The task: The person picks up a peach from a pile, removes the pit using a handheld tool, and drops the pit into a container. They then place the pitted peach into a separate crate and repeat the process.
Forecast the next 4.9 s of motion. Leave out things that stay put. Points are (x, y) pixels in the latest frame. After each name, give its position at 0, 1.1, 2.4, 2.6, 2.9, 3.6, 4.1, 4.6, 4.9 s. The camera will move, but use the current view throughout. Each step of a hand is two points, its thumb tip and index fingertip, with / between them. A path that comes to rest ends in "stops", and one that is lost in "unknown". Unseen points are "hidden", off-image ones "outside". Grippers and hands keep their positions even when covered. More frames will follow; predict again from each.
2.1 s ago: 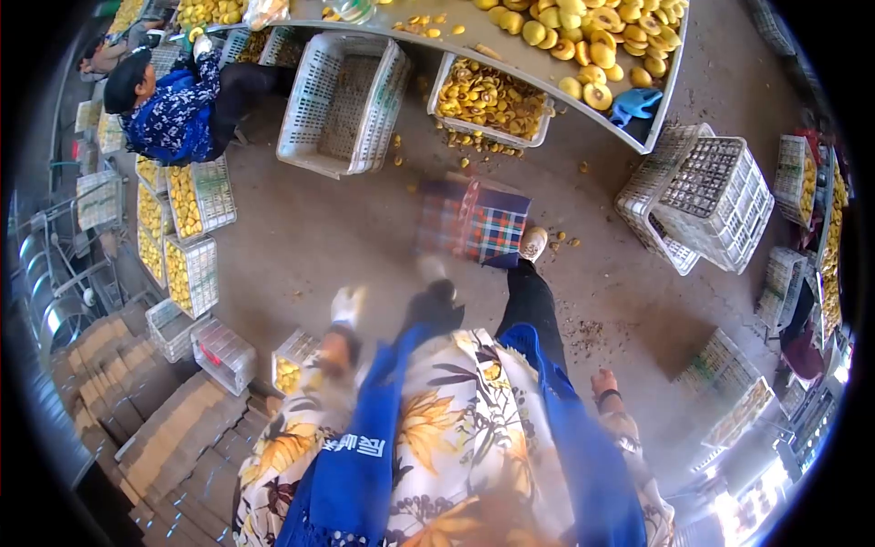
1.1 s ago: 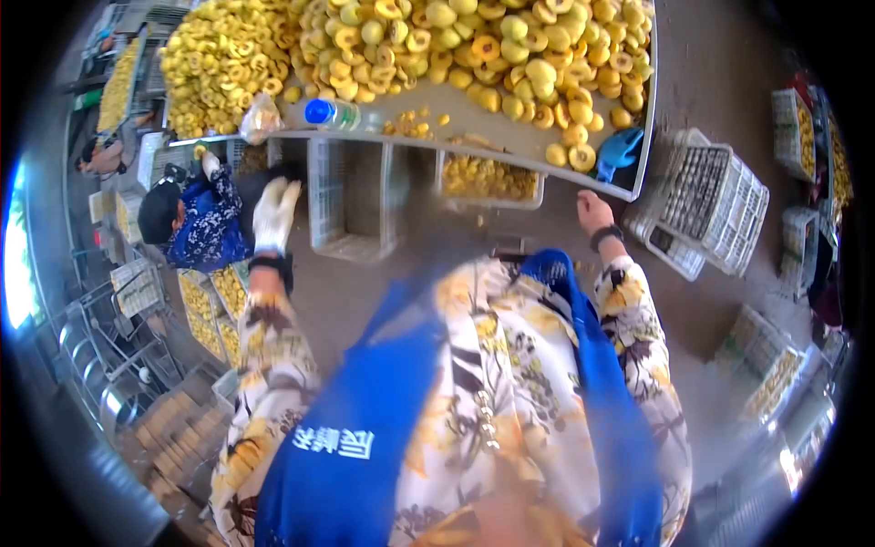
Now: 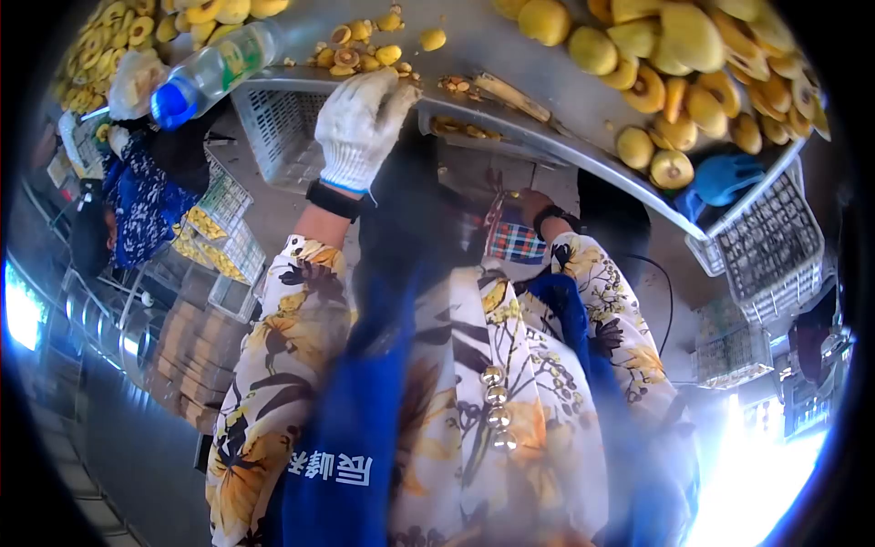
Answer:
wooden-handled pitting tool: (515, 97) (515, 97) hidden hidden hidden hidden hidden hidden (740, 97)
left hand: (406, 90)/(391, 77) (426, 71)/(418, 62) (470, 109)/(451, 93) (476, 121)/(451, 97) (507, 43)/outside unknown
right hand: (516, 209)/(513, 198) (494, 167)/(490, 158) (532, 107)/(537, 97) (527, 106)/(530, 92) (551, 136)/(561, 118) unknown

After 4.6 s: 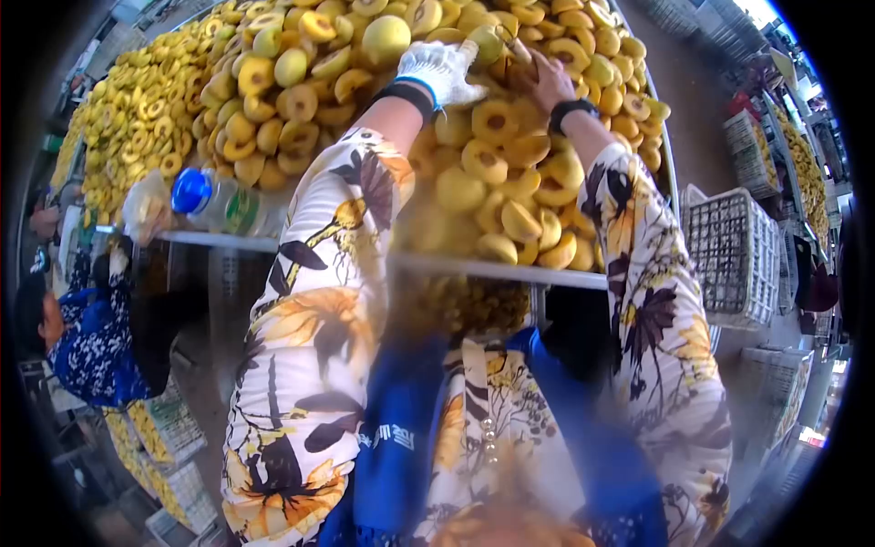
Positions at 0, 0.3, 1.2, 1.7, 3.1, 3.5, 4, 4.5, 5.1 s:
wooden-handled pitting tool: (521, 53) (545, 69) (549, 274) (495, 267) (458, 317) (445, 326) (455, 324) (454, 324) (475, 276)
yellow peach half: hidden hidden (494, 160) (461, 280) (445, 303) (442, 300) (351, 293) (292, 317) (292, 317)
yellow peach half: hidden hidden hidden (389, 241) (389, 241) (389, 241) (389, 241) (355, 213) (435, 275)
left hand: (482, 87)/(473, 51) (431, 161)/(423, 140) (502, 169)/(491, 163) (442, 301)/(448, 278) (433, 302)/(443, 306) (426, 292)/(440, 292) (326, 291)/(346, 284) (377, 229)/(352, 210) (437, 332)/(422, 273)
right hand: (517, 72)/(527, 48) (542, 100)/(554, 78) (532, 296)/(546, 279) (465, 289)/(468, 275) (456, 339)/(468, 336) (443, 349)/(456, 343) (450, 345)/(447, 348) (451, 345)/(459, 327) (451, 295)/(452, 276)

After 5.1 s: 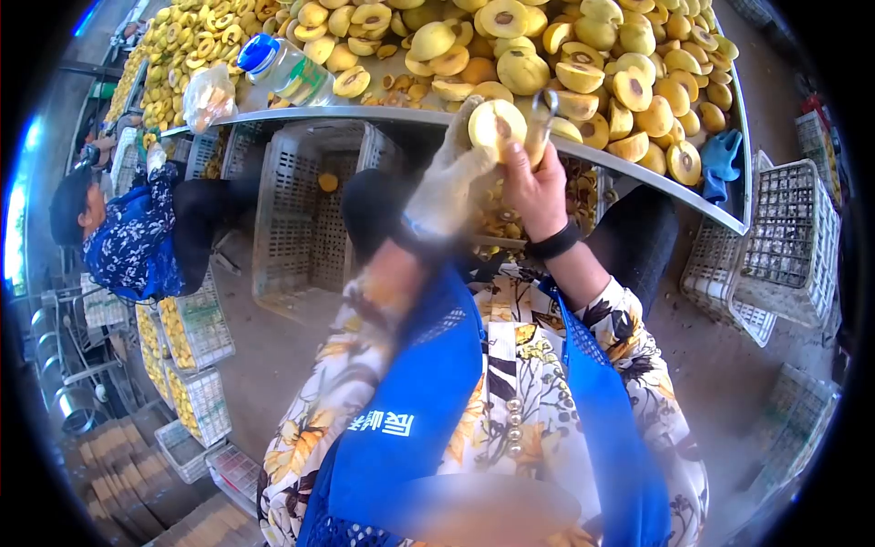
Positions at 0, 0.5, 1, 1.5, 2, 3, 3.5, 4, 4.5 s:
wooden-handled pitting tool: (540, 130) (497, 166) (488, 173) (487, 181) (488, 185) (490, 188) (482, 191) (477, 197) (479, 202)
yellow peach half: (496, 127) (482, 151) (480, 154) (474, 156) (483, 159) (488, 159) (473, 166) (472, 169) (476, 173)
left hand: (491, 148)/(481, 105) (442, 122)/(475, 125) (453, 117)/(477, 126) (466, 120)/(476, 126) (473, 127)/(483, 138) (480, 125)/(482, 129) (450, 134)/(469, 137) (459, 139)/(467, 147) (471, 144)/(472, 147)
right hand: (512, 142)/(514, 130) (506, 198)/(515, 180) (498, 213)/(509, 197) (482, 208)/(491, 203) (483, 214)/(489, 207) (483, 207)/(495, 201) (472, 213)/(475, 212) (473, 226)/(472, 219) (473, 220)/(482, 215)

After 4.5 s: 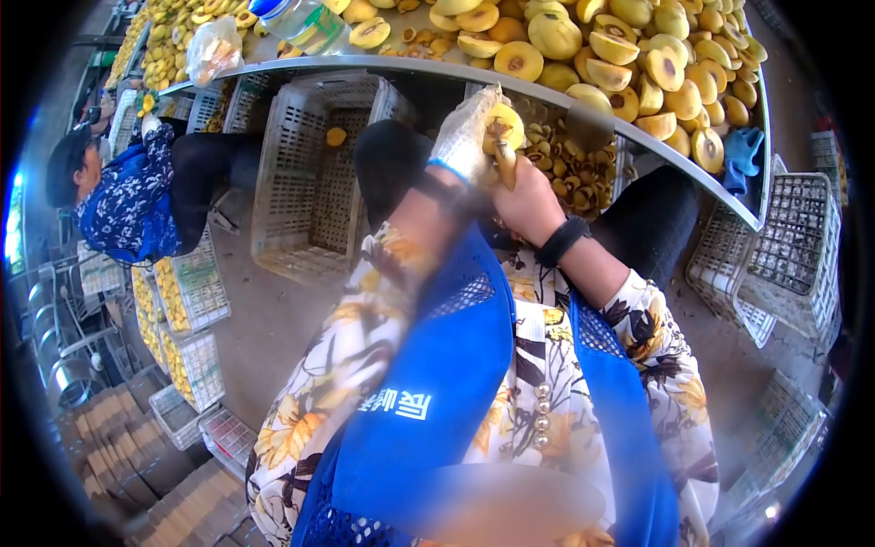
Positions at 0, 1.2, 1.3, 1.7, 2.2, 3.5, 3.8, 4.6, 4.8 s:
wooden-handled pitting tool: (505, 160) (498, 167) (496, 167) (490, 178) (499, 165) (557, 67) (593, 119) (541, 119) (533, 122)
yellow peach half: (503, 130) (515, 133) (516, 132) (514, 137) (504, 126) hidden (361, 133) stops
yellow peach half: hidden hidden hidden hidden hidden (488, 49) (488, 35) (522, 104) (523, 107)
left hand: (502, 99)/(502, 103) (490, 104)/(508, 114) (489, 101)/(509, 111) (504, 117)/(519, 120) (483, 102)/(494, 110) (495, 51)/(474, 38) (507, 53)/(490, 35) (496, 75)/(515, 73) (495, 75)/(519, 75)
right hand: (497, 179)/(506, 175) (485, 201)/(486, 199) (484, 200)/(486, 197) (478, 201)/(481, 201) (486, 187)/(498, 183) (539, 78)/(547, 80) (572, 129)/(571, 127) (536, 150)/(551, 138) (531, 159)/(547, 145)

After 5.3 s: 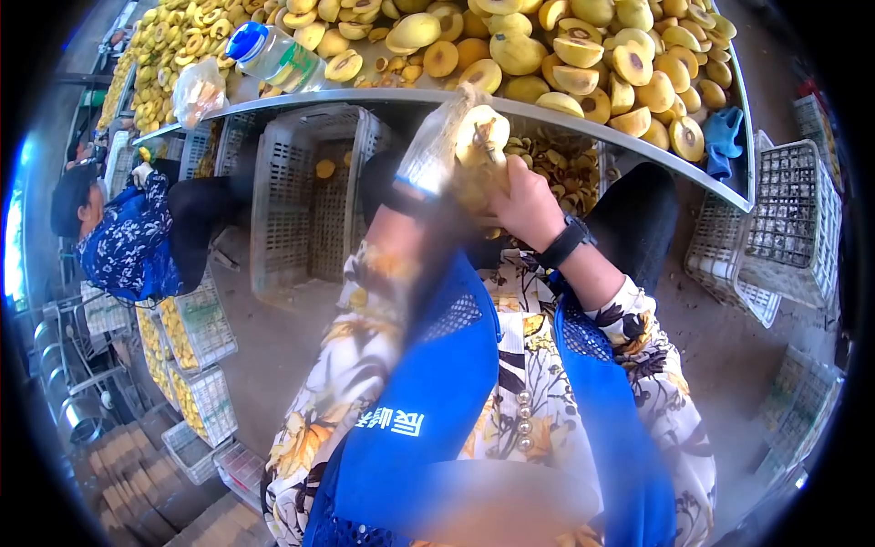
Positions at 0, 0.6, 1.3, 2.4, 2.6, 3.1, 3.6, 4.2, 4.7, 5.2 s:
wooden-handled pitting tool: (492, 156) (480, 169) (479, 165) (527, 144) (532, 138) (492, 159) (505, 172) (503, 165) (502, 157) (482, 181)
yellow peach half: (481, 135) (489, 140) (492, 134) (466, 134) (468, 145) (376, 153) (319, 174) stops
yellow peach half: (480, 77) (480, 77) (480, 77) (480, 77) (480, 77) (480, 77) (494, 88) (519, 111) (464, 138) (467, 155)
left hand: (464, 94)/(491, 110) (466, 108)/(477, 111) (466, 103)/(475, 114) (432, 108)/(451, 116) (432, 121)/(455, 123) (342, 134)/(358, 132) (457, 59)/(447, 45) (501, 126)/(496, 82) (419, 95)/(458, 108) (459, 100)/(480, 131)
right hand: (486, 184)/(505, 181) (473, 202)/(477, 197) (469, 201)/(468, 195) (510, 167)/(503, 165) (512, 154)/(518, 146) (475, 174)/(493, 175) (492, 185)/(506, 169) (522, 120)/(524, 119) (502, 184)/(514, 154) (496, 210)/(498, 183)

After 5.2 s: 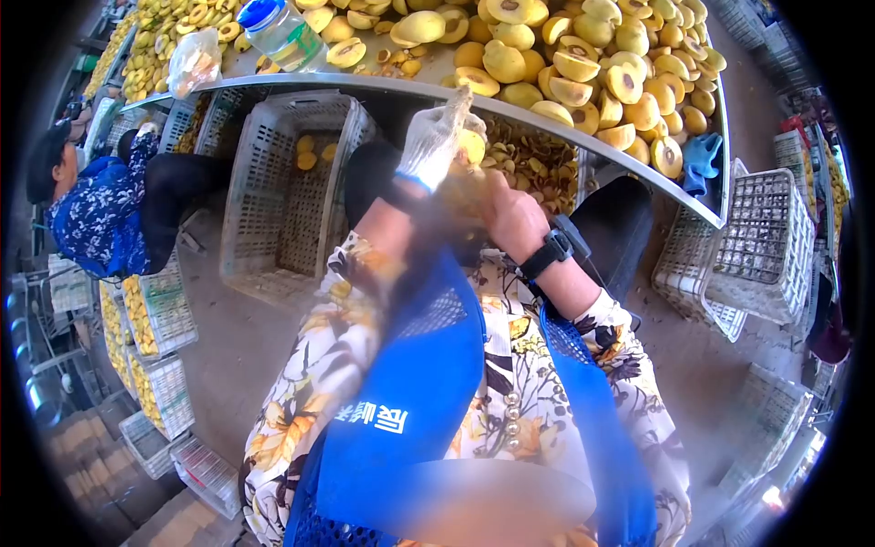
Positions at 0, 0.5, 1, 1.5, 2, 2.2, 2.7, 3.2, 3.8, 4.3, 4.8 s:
wooden-handled pitting tool: (474, 175) (467, 178) (494, 173) (519, 169) (515, 152) (513, 145) (508, 125) (515, 128) hidden hidden hidden
yellow peach half: (469, 145) (467, 153) (353, 119) (302, 182) (302, 182) (302, 182) (302, 182) (302, 182) (302, 182) (302, 182) hidden
yellow peach half: hidden hidden hidden hidden (536, 95) (493, 105) (503, 104) (512, 104) (494, 117) (520, 134) (498, 104)
left hand: (466, 94)/(480, 127) (457, 119)/(463, 127) (339, 90)/(341, 104) (510, 88)/(485, 75) (539, 101)/(523, 60) (496, 102)/(503, 90) (477, 76)/(497, 85) (486, 73)/(498, 79) (485, 97)/(491, 104) (519, 95)/(519, 108) (474, 70)/(506, 79)
right hand: (486, 204)/(489, 178) (465, 199)/(476, 197) (488, 180)/(479, 186) (506, 183)/(515, 181) (543, 110)/(537, 100) (505, 129)/(543, 114) (507, 158)/(522, 158) (521, 161)/(530, 156) (505, 179)/(510, 170) (509, 185)/(518, 186) (524, 183)/(514, 180)

